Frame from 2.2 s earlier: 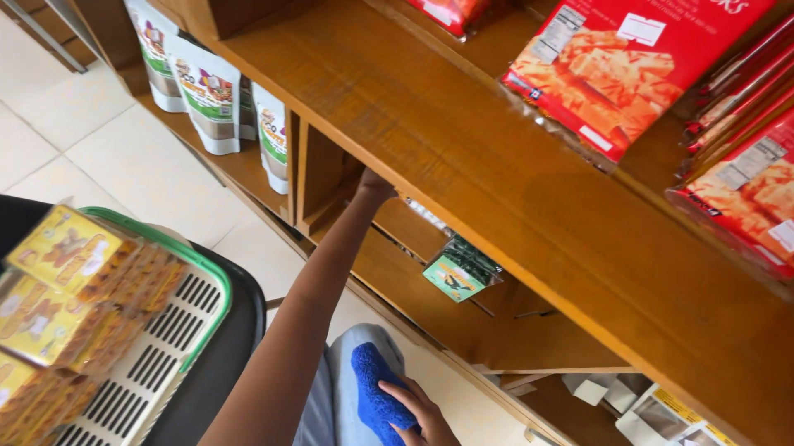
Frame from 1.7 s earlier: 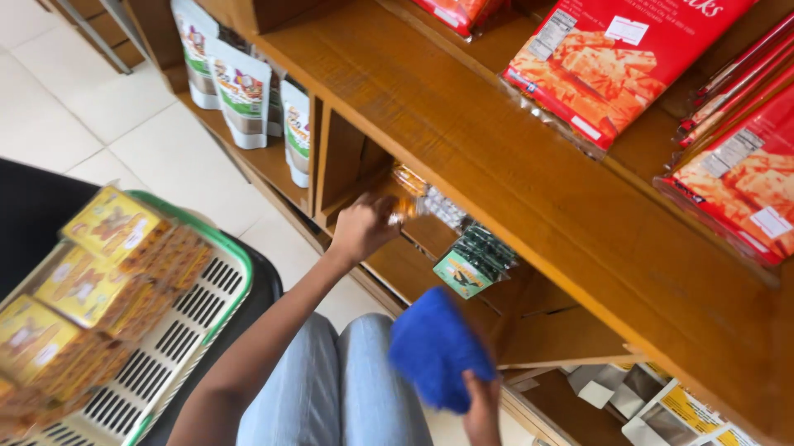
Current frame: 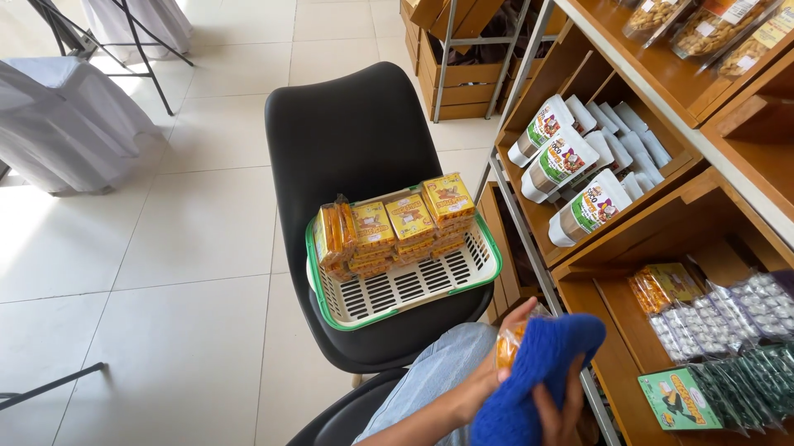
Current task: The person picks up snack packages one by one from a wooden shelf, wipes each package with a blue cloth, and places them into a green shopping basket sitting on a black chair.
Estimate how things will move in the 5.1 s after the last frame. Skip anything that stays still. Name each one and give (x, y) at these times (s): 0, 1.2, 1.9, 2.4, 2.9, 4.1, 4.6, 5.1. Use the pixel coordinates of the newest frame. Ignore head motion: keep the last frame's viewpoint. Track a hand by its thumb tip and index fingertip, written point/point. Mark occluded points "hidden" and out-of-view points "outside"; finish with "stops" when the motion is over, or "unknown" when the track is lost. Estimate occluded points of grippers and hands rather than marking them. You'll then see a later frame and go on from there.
blue cloth: (540, 374) outside outside outside hidden (611, 444) (567, 413) (532, 387)
yellow snack package: (512, 344) (407, 253) (362, 238) stops
yellow snack package: (664, 285) (664, 285) (664, 285) (664, 285) hidden (618, 415) (497, 344) (470, 372)
left hand: (511, 373)/(527, 299) (374, 237)/(392, 223) (381, 211)/(374, 211) (572, 320)/(586, 313) (605, 343)/(621, 336) (597, 418)/(613, 362) (457, 383)/(516, 312) (438, 361)/(499, 294)
right hand: (502, 430)/(554, 373) outside outside/(537, 445) outside unknown

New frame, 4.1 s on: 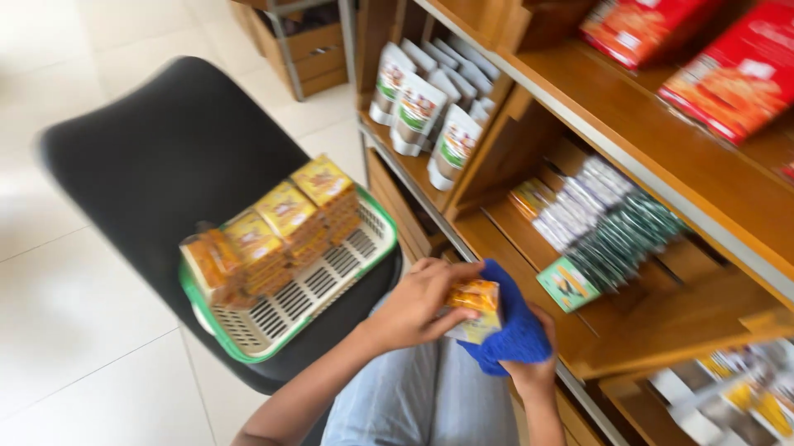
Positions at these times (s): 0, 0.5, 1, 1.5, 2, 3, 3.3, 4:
blue cloth: (511, 325) (476, 315) (446, 307) (401, 311) (428, 375) (435, 365) (466, 369) (489, 366)
yellow snack package: (473, 310) (344, 301) (321, 340) (326, 289) (248, 236) stops
yellow snack package: (531, 197) (531, 197) (531, 197) (531, 197) (531, 197) (531, 197) (531, 197) (501, 227)
left hand: (475, 315)/(473, 264) (349, 344)/(387, 255) (323, 333)/(367, 246) (294, 279)/(324, 250) (211, 222)/(223, 218) (334, 207)/(319, 182) (441, 221)/(439, 213) (508, 281)/(500, 234)

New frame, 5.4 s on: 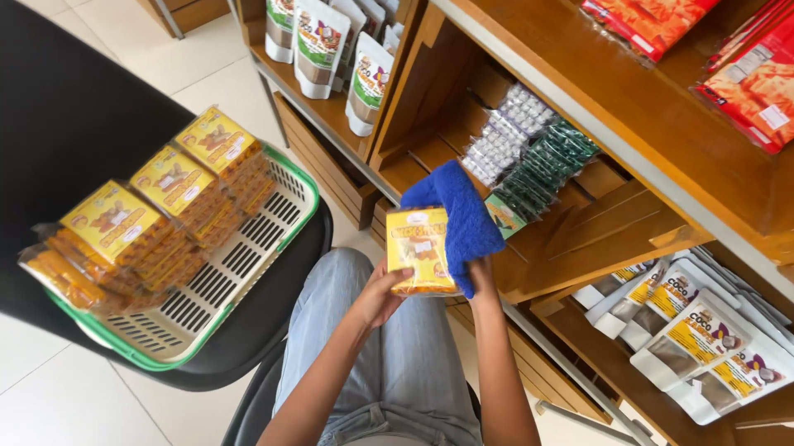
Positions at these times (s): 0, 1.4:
blue cloth: (459, 217) (392, 271)
yellow snack package: (419, 250) (368, 220)
left hand: (410, 274)/(420, 252) (354, 293)/(394, 262)
right hand: (464, 247)/(463, 235) (361, 307)/(419, 256)

